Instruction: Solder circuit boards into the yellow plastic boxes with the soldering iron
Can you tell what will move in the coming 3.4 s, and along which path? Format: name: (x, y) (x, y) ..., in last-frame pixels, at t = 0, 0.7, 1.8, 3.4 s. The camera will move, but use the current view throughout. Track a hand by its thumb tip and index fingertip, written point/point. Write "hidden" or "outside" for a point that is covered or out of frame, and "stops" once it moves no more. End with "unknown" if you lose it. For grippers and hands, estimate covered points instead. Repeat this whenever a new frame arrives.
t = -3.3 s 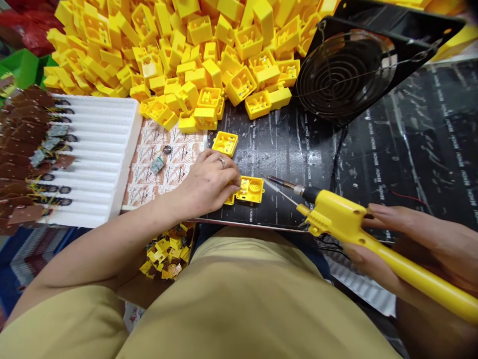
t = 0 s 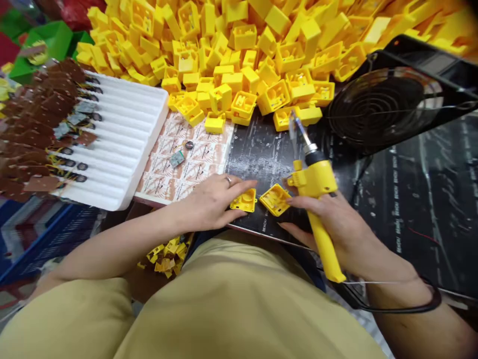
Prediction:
yellow soldering iron: (317, 194) hidden (271, 182) (337, 253)
yellow plastic box: (275, 199) hidden (286, 195) (286, 195)
yellow plastic box: (243, 200) (254, 193) stops
left hand: (247, 210)/(254, 180) (182, 144)/(172, 145) (235, 206)/(239, 208) (246, 184)/(239, 185)

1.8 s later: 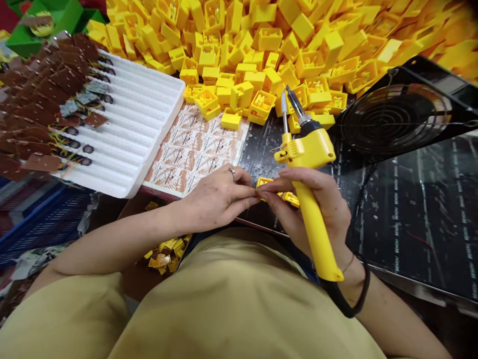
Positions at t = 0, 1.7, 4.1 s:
yellow soldering iron: (306, 175) (364, 245) (372, 227)
left hand: (257, 199)/(258, 202) (263, 179)/(253, 181) (259, 178)/(261, 179)
right hand: (267, 195)/(279, 177) (345, 245)/(363, 230) (356, 222)/(370, 210)

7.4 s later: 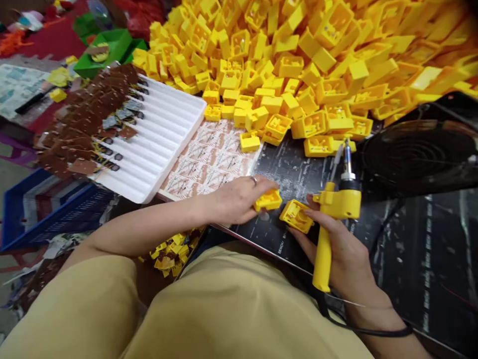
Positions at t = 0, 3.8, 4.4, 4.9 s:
yellow soldering iron: (332, 216) hidden hidden (317, 224)
yellow plastic box: (297, 215) (272, 215) stops
yellow plastic box: (268, 199) (250, 213) stops
left hand: (261, 205)/(273, 186) (96, 142)/(101, 136) (104, 181)/(103, 179) (140, 147)/(150, 152)

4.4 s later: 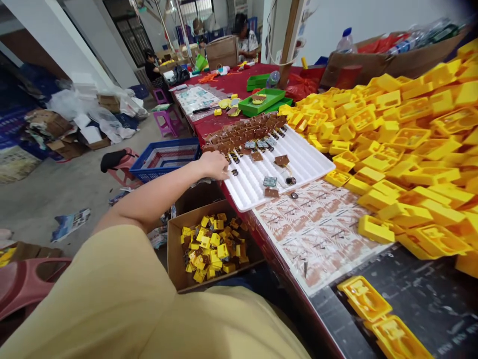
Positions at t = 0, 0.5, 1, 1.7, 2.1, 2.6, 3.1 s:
yellow soldering iron: hidden outside (418, 331) (435, 352) outside outside outside
yellow plastic box: (396, 337) (396, 337) (399, 347) outside outside outside outside
green and brown wired circuit board: hidden (265, 185) (303, 242) (310, 227) (314, 219) (316, 222) (316, 222)
left hand: (228, 174)/(226, 171) (289, 174)/(283, 178) (329, 243)/(337, 236) (317, 237)/(312, 232) (341, 263)/(335, 261) (356, 285)/(349, 282) (352, 285)/(340, 282)

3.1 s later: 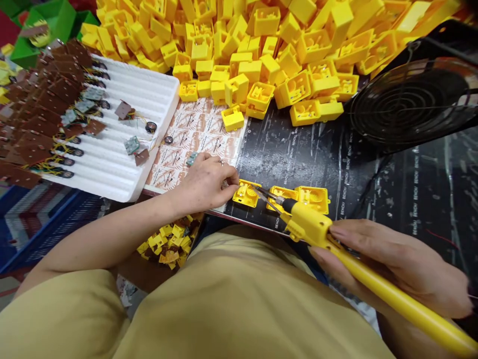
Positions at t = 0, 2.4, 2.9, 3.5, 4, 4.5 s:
yellow soldering iron: (329, 241) hidden (314, 190) (275, 188) (305, 193) (314, 207)
yellow plastic box: (281, 197) (281, 197) (282, 202) (247, 200) (247, 193) (247, 193)
yellow plastic box: (246, 193) (246, 193) (257, 180) (256, 163) stops
green and brown wired circuit board: (192, 159) (196, 161) (197, 163) (230, 174) (226, 174) (231, 173)
left hand: (235, 184)/(231, 188) (236, 189)/(228, 197) (251, 190)/(265, 175) (214, 157)/(212, 153) (217, 174)/(220, 177) (231, 192)/(231, 194)

